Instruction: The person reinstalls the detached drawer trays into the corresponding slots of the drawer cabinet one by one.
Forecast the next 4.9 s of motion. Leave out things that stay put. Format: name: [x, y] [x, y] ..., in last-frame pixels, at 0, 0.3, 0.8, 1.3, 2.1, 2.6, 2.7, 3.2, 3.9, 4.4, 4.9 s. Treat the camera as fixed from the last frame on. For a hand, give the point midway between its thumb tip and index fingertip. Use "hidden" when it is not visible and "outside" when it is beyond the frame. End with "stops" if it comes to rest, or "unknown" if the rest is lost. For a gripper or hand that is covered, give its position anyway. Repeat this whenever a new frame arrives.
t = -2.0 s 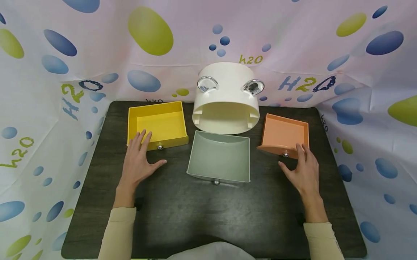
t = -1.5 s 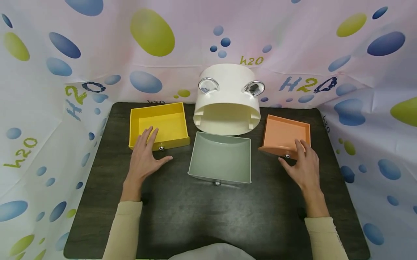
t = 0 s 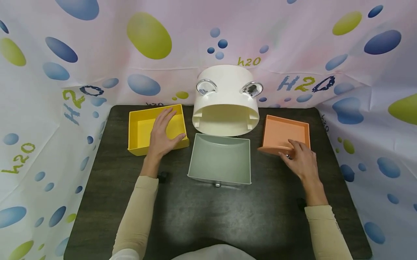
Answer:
orange drawer tray: [286, 136] [286, 136] [286, 136] [286, 136] [287, 136] [289, 134] [290, 134] [292, 135] [293, 137] [293, 139] [293, 142]
left hand: [180, 123] [187, 119] [191, 114] [197, 113] [196, 107] [195, 106] [194, 106] [195, 104] stops
right hand: [285, 146] [283, 148] [285, 148] [287, 150] [288, 149] [290, 147] [291, 147] [293, 147] [296, 152] [296, 158] [296, 165]

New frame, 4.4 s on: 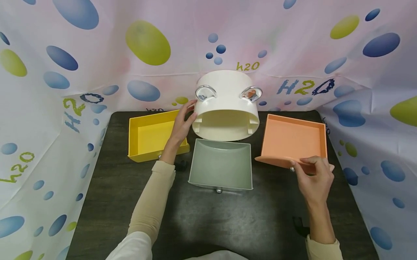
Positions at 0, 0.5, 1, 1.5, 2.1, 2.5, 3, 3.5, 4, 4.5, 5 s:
orange drawer tray: [294, 142] [294, 146] [291, 151] [283, 152] [260, 149] [251, 149] [237, 147] [230, 147] [227, 144] [227, 140] [227, 136]
right hand: [298, 162] [298, 169] [293, 174] [287, 179] [262, 179] [252, 177] [237, 174] [231, 173] [227, 167] [227, 162] [226, 158]

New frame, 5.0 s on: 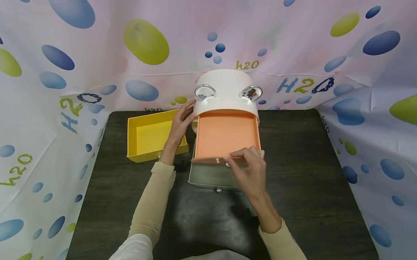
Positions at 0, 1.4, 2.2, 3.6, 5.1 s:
orange drawer tray: [227, 136] [225, 129] [226, 125] [224, 121] [223, 117]
right hand: [227, 158] [224, 140] [228, 129] [233, 110] [233, 106]

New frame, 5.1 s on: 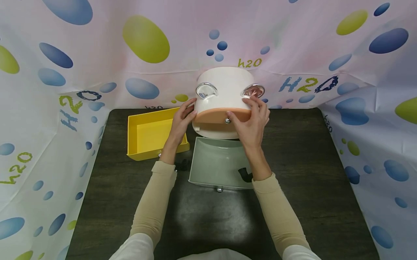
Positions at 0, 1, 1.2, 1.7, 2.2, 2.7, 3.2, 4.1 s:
right hand: [235, 105] [246, 111] [247, 113] [251, 121] [251, 127] [250, 141] [251, 149] [250, 163]

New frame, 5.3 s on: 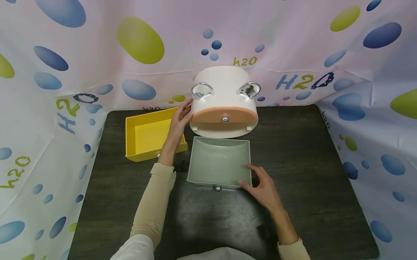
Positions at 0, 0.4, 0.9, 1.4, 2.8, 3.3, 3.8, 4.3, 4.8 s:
gray-green drawer tray: [220, 162] [220, 162] [220, 162] [221, 162] [224, 157] [224, 155] stops
right hand: [242, 174] [239, 177] [238, 178] [238, 177] [243, 171] [243, 168] [242, 166] stops

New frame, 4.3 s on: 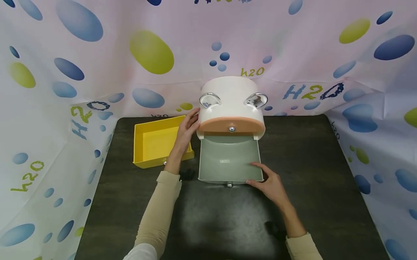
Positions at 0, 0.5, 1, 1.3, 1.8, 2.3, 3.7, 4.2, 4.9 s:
gray-green drawer tray: [230, 160] [230, 160] [229, 157] [229, 157] [230, 154] [229, 153] [229, 146] stops
right hand: [249, 172] [248, 173] [247, 169] [249, 166] [253, 160] [252, 157] [252, 144] [249, 141] [246, 140]

